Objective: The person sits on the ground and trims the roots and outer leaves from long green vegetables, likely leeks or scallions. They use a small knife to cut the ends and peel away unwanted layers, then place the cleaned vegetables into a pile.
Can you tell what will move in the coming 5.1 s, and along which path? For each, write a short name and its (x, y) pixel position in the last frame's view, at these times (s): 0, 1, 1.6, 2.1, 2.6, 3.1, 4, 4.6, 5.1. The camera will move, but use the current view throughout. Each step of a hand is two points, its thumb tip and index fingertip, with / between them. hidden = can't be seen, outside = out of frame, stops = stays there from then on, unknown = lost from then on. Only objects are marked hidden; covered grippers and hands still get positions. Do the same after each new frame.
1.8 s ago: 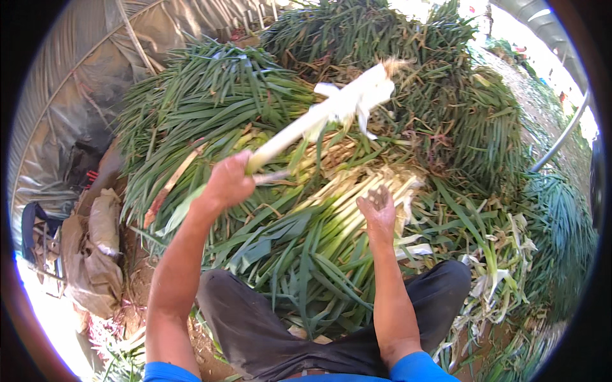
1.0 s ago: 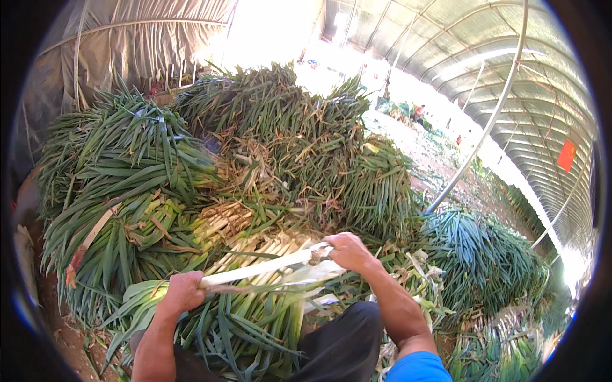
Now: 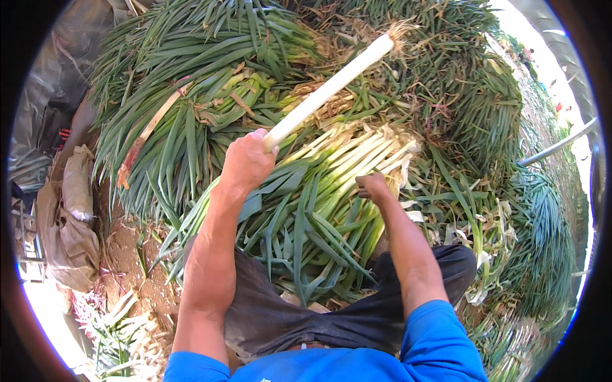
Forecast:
bunch of leeks: (285, 128) (285, 132) (309, 141) (384, 138) (384, 145) (389, 168) (372, 137) (401, 191) (402, 189)
left hand: (273, 148)/(264, 144) (281, 147)/(273, 145) (310, 162)/(298, 161) (386, 165)/(369, 136) (378, 184)/(372, 162) (376, 205)/(372, 185) (360, 180)/(362, 165) (381, 215)/(375, 191) (381, 215)/(375, 188)
right hand: (356, 179)/(359, 181) (337, 163)/(350, 168) (350, 164)/(366, 154) (339, 187)/(368, 158) (473, 154)/(507, 138) (444, 146)/(440, 107) (524, 219)/(534, 206) (472, 137)/(458, 130) (513, 114)/(508, 108)

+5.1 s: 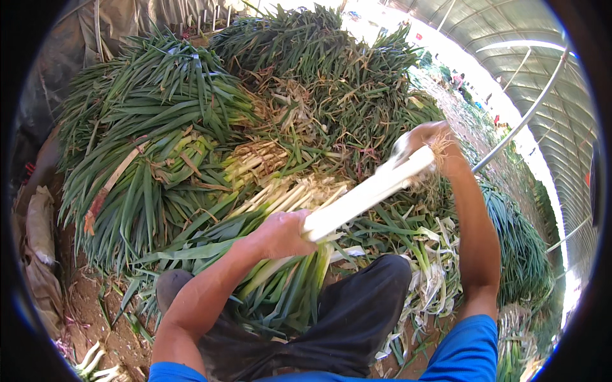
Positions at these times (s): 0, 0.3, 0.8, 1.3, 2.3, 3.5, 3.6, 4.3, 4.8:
bunch of leeks: (325, 222) (318, 210) (331, 222) (341, 225) (328, 228) (339, 189) (298, 223) (271, 257) (275, 251)
left hand: (311, 245)/(304, 225) (308, 234)/(299, 216) (318, 243)/(308, 226) (328, 244)/(318, 228) (332, 247)/(322, 227) (294, 229)/(296, 235) (284, 242)/(294, 250) (274, 285)/(276, 288) (275, 279)/(279, 291)
right hand: (417, 140)/(413, 137) (480, 185)/(480, 172) (390, 174)/(407, 163) (449, 149)/(452, 148) (353, 231)/(348, 226) (342, 218)/(345, 213) (299, 239)/(298, 243) (272, 266)/(270, 268) (265, 255)/(272, 256)

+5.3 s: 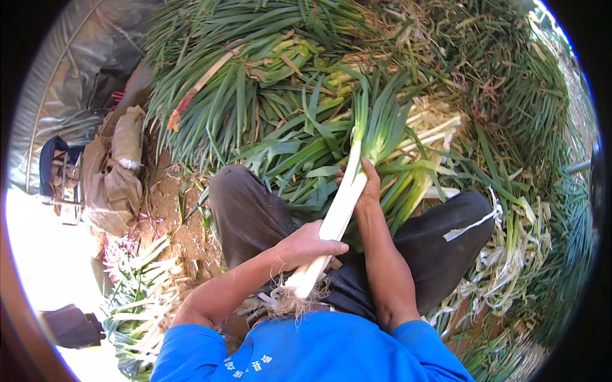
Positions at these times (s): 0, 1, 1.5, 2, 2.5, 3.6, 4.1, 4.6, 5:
bunch of leeks: (354, 177) hidden (119, 360) (143, 348) (144, 339) hidden hidden hidden hidden
bunch of leeks: hidden hidden hidden hidden hidden (373, 131) (376, 120) (372, 96) (361, 88)
left hand: (348, 244)/(342, 233) (99, 321)/(102, 295) (131, 337)/(133, 346) (165, 332)/(157, 339) (149, 272)/(139, 269) (355, 156)/(354, 144) (359, 137)/(359, 125) (375, 111)/(365, 103) (374, 93)/(373, 92)
right hand: (367, 156)/(350, 159) (361, 145)/(353, 149) (364, 151)/(357, 155) (366, 164)/(359, 169) (348, 176)/(349, 175) (371, 125)/(389, 140) (376, 123)/(382, 118) (351, 121)/(361, 107) (369, 112)/(363, 111)

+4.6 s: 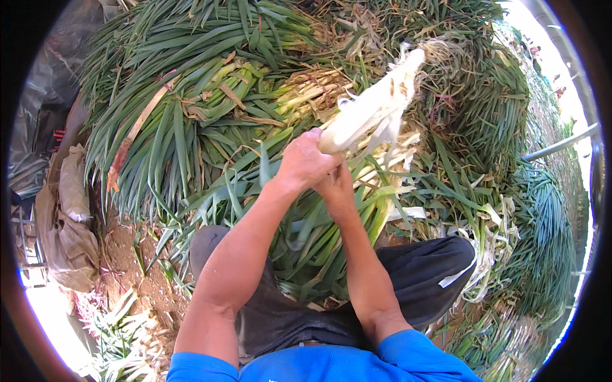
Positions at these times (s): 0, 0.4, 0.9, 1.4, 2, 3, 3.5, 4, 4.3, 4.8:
bunch of leeks: (335, 138) (325, 136) (366, 163) (364, 171) (319, 147) (292, 183) (257, 141) (85, 209) hidden (302, 200)
left hand: (340, 158)/(326, 146) (341, 142)/(337, 136) (361, 191)/(344, 157) (348, 195)/(337, 170) (330, 168)/(308, 141) (310, 131)/(310, 106) (309, 128)/(304, 125) unknown
right hand: (313, 173)/(323, 151) (333, 160)/(324, 155) (433, 149)/(382, 112) (491, 93)/(485, 88) (494, 226)/(504, 220) (383, 86)/(367, 90) (418, 9)/outside (292, 249)/(293, 232) (287, 213)/(290, 196) (388, 263)/(385, 204)

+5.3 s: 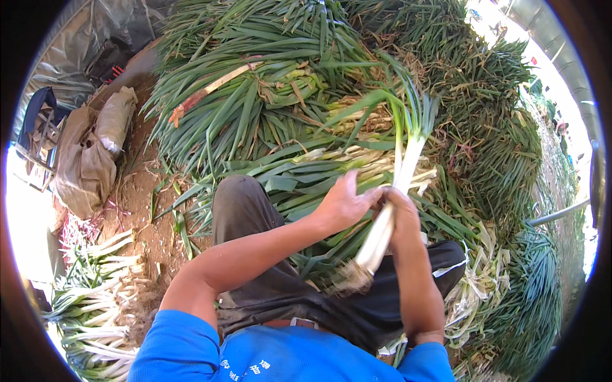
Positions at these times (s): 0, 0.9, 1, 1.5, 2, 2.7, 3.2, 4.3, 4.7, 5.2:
bunch of leeks: (402, 181) (136, 264) (59, 308) (61, 310) (93, 318) (95, 271) hidden hidden hidden hidden
left hand: (379, 190)/(368, 178) (205, 239)/(208, 226) (142, 241)/(147, 224) (80, 301)/(76, 303) (107, 313)/(109, 316) (272, 118)/(270, 110) (355, 140)/(351, 131) (360, 139)/(356, 131) (369, 146)/(367, 138) (369, 146)/(368, 136)
right hand: (384, 193)/(382, 194) (356, 194)/(345, 202) (350, 196)/(339, 203) (345, 201)/(340, 205) (347, 213)/(343, 211) (340, 197)/(336, 197) (388, 200)/(390, 203) (440, 145)/(438, 143) (422, 180)/(418, 180) (369, 188)/(367, 194)

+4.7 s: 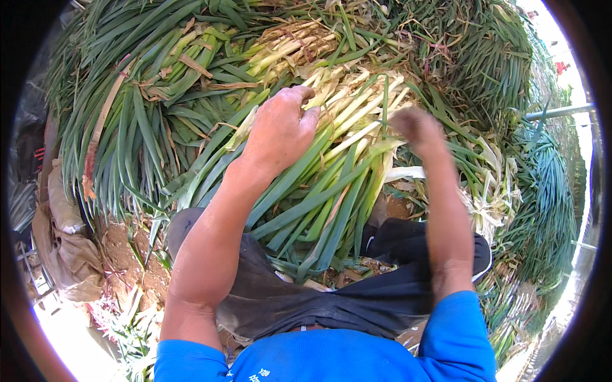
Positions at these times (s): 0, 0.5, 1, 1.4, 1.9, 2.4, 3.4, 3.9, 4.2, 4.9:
bunch of leeks: (335, 145) (337, 129) (333, 123) (337, 126) (349, 156) (340, 140) (349, 169) (375, 140) (389, 110) (296, 131)
left hand: (315, 111)/(308, 96) (314, 115)/(308, 96) (312, 113)/(307, 96) (329, 128)/(320, 116) (332, 138)/(320, 135) (325, 152)/(317, 152) (332, 157)/(327, 162) (359, 156)/(348, 133) (350, 123)/(343, 113) (257, 144)/(253, 121)
right hand: (406, 113)/(399, 113) (338, 131)/(339, 138) (331, 119)/(335, 127) (332, 135)/(332, 125) (355, 145)/(346, 140) (364, 110)/(347, 104) (402, 126)/(399, 125) (385, 95)/(382, 92) (390, 67)/(386, 64) (354, 83)/(323, 76)

